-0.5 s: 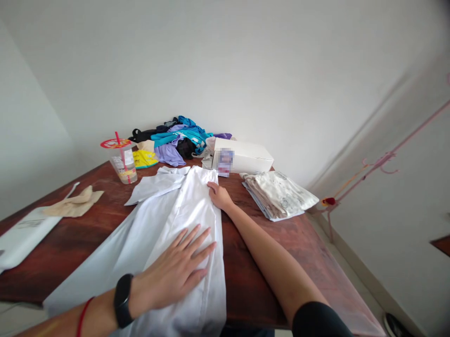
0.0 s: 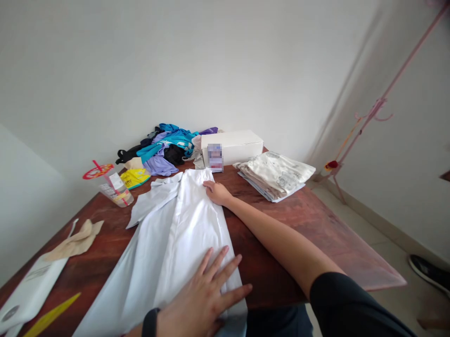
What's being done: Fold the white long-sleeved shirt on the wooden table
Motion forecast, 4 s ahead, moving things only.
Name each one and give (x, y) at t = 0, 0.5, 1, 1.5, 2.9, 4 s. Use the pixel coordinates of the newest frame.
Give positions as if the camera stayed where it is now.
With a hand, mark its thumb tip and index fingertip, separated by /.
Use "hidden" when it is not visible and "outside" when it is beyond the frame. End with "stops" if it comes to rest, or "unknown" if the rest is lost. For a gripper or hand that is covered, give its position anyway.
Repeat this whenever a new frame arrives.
white long-sleeved shirt: (198, 245) (198, 248) (197, 247) (201, 248) (203, 254) (206, 258)
left hand: (220, 324)/(254, 288) (233, 325)/(226, 322) (230, 328)/(223, 331) (248, 322)/(246, 321) outside (235, 239)/(234, 218)
right hand: (208, 189)/(201, 186) (208, 189)/(201, 186) (207, 190)/(201, 187) (206, 187)/(200, 185) (200, 194)/(198, 186) (199, 193)/(197, 187)

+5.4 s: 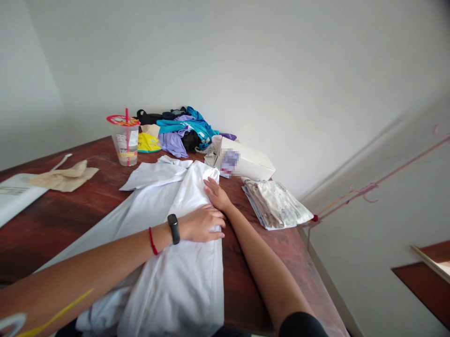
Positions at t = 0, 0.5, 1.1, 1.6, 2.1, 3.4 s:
right hand: (204, 187)/(203, 180) (204, 188)/(203, 181) (204, 188)/(203, 181) (204, 188)/(203, 181) (203, 191)/(202, 181) (217, 196)/(215, 194)

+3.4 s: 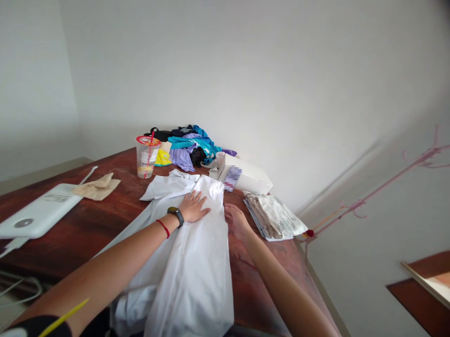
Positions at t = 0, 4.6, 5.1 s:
white long-sleeved shirt: (199, 257) (229, 280) (242, 277)
right hand: (225, 208)/(222, 206) (270, 299)/(256, 283) (274, 268)/(260, 268)

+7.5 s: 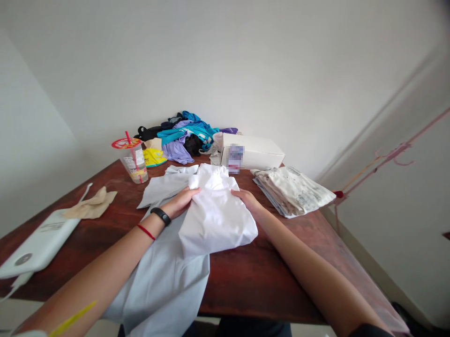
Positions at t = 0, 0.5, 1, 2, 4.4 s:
white long-sleeved shirt: (217, 215) (228, 249) (221, 268) (222, 271) (230, 265)
left hand: (205, 190)/(208, 188) (205, 229)/(217, 236) (189, 294)/(164, 252) outside/(194, 300) (209, 307)/(216, 271)
right hand: (230, 193)/(227, 192) (257, 229)/(245, 219) (247, 267)/(246, 248) (251, 266)/(250, 241) (272, 285)/(256, 267)

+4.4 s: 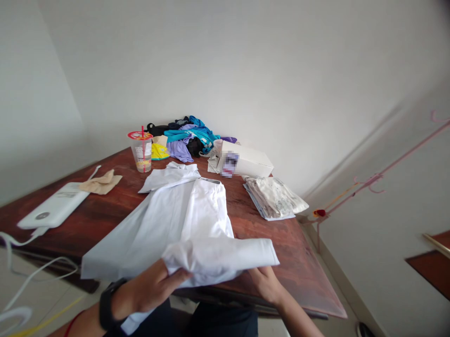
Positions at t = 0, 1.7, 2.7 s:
white long-sleeved shirt: (212, 242) (217, 223) (214, 219)
right hand: (242, 258)/(234, 249) (234, 221)/(230, 220) (237, 206)/(242, 194)

